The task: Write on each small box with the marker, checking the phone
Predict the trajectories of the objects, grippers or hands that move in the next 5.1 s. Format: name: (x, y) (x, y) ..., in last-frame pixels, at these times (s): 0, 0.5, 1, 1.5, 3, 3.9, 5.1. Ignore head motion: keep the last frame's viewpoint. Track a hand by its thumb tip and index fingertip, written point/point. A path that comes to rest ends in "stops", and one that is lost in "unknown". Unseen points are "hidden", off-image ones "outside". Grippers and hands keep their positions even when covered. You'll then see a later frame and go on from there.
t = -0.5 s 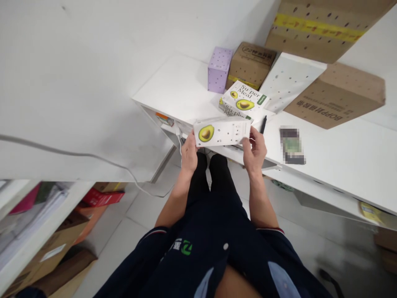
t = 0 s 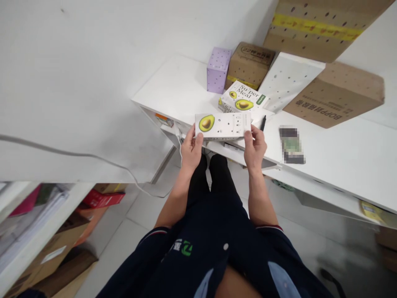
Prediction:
white Super Meal avocado box: (223, 127) (223, 125) (225, 123) (223, 121) (221, 124) (217, 118) (205, 113)
black marker pen: (262, 125) (262, 124) (263, 120) (262, 125) (262, 128) (273, 133) (219, 108)
left hand: (200, 134)/(196, 124) (206, 131)/(198, 123) (215, 142)/(201, 121) (215, 141)/(196, 114) (201, 115)/(194, 114) (229, 145)/(216, 130) (218, 140)/(212, 128)
right hand: (248, 132)/(247, 126) (249, 128)/(248, 119) (252, 121)/(249, 114) (254, 128)/(250, 121) (246, 131)/(242, 127) (276, 133)/(274, 128) (204, 106)/(207, 111)

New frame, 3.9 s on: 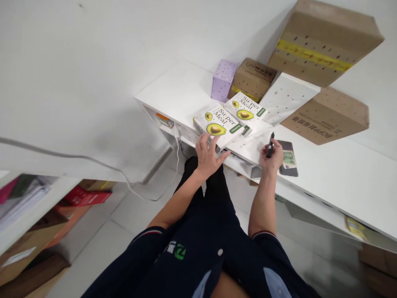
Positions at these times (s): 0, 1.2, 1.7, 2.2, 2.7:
white Super Meal avocado box: (219, 125) (209, 120) (208, 120) (209, 120) (216, 124)
black marker pen: (270, 145) (224, 117) (221, 118) (229, 118) (261, 149)
left hand: (229, 152)/(218, 136) (218, 146)/(213, 135) stops
right hand: (274, 145)/(271, 140) (209, 113)/(210, 118) (205, 115)/(208, 120) (214, 112)/(215, 118) (262, 150)/(262, 140)

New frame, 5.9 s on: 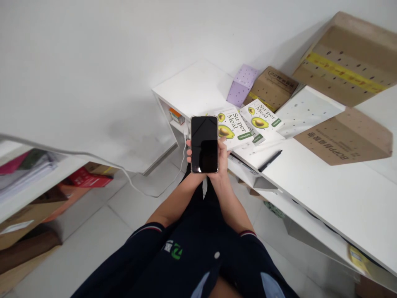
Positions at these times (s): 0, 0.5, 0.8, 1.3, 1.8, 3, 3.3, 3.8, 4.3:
white Super Meal avocado box: (228, 127) (228, 127) (228, 127) (228, 127) (230, 129) (189, 99) (190, 75) (200, 70) (215, 65)
black marker pen: (270, 161) (270, 161) (270, 161) (270, 161) (270, 161) (272, 151) (272, 148) (271, 144) (271, 142)
smartphone with green-patterned back: hidden (204, 145) (209, 145) (304, 167) (301, 176) (302, 181) stops

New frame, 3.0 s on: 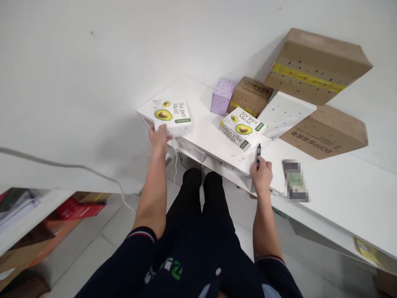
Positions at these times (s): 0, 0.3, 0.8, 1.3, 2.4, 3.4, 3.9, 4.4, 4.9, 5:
white Super Meal avocado box: (172, 117) (171, 94) (181, 88) (194, 82) (191, 86) stops
small purple dotted box: (223, 96) (223, 96) (223, 96) (223, 96) (217, 139) (217, 134) stops
left hand: (165, 125)/(160, 123) (169, 111)/(156, 105) (177, 103)/(171, 89) (195, 85)/(183, 76) (208, 157)/(194, 128) (215, 146)/(197, 117) (215, 154)/(197, 127) (214, 154)/(198, 128) (215, 153)/(199, 126) (215, 151)/(199, 124)

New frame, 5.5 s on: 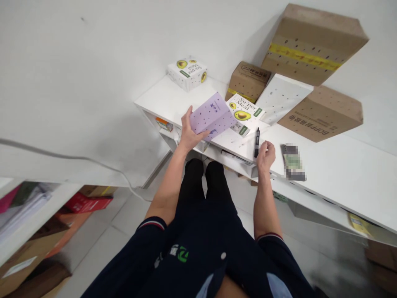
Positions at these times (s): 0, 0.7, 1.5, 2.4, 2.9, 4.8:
small purple dotted box: (212, 117) (208, 125) (214, 126) (218, 133) stops
black marker pen: (257, 142) (257, 142) (257, 142) (259, 137) (268, 131) (255, 138)
left hand: (211, 134)/(192, 107) (205, 138)/(186, 107) (213, 144)/(191, 114) (203, 137)/(201, 134) stops
right hand: (266, 143)/(264, 142) (266, 143)/(263, 143) (236, 137)/(240, 126) (250, 137)/(256, 131) (267, 130)/(261, 125) (255, 132)/(256, 124)

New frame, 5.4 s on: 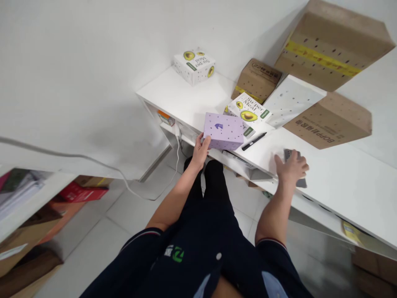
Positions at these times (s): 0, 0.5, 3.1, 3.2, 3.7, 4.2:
small purple dotted box: (223, 131) (223, 131) (215, 131) (222, 132) (204, 128) (164, 93)
smartphone with green-patterned back: (295, 167) (294, 165) (237, 149) (258, 153) (293, 167) (294, 173)
left hand: (208, 135)/(205, 134) (208, 135)/(206, 133) (206, 139)/(205, 136) (206, 140)/(204, 136) (191, 134)/(193, 135) (156, 97)/(154, 100)
right hand: (274, 154)/(288, 147) (284, 165)/(302, 164) (249, 147)/(230, 143) (269, 152)/(251, 146) (284, 167)/(298, 165) (261, 150)/(260, 141)

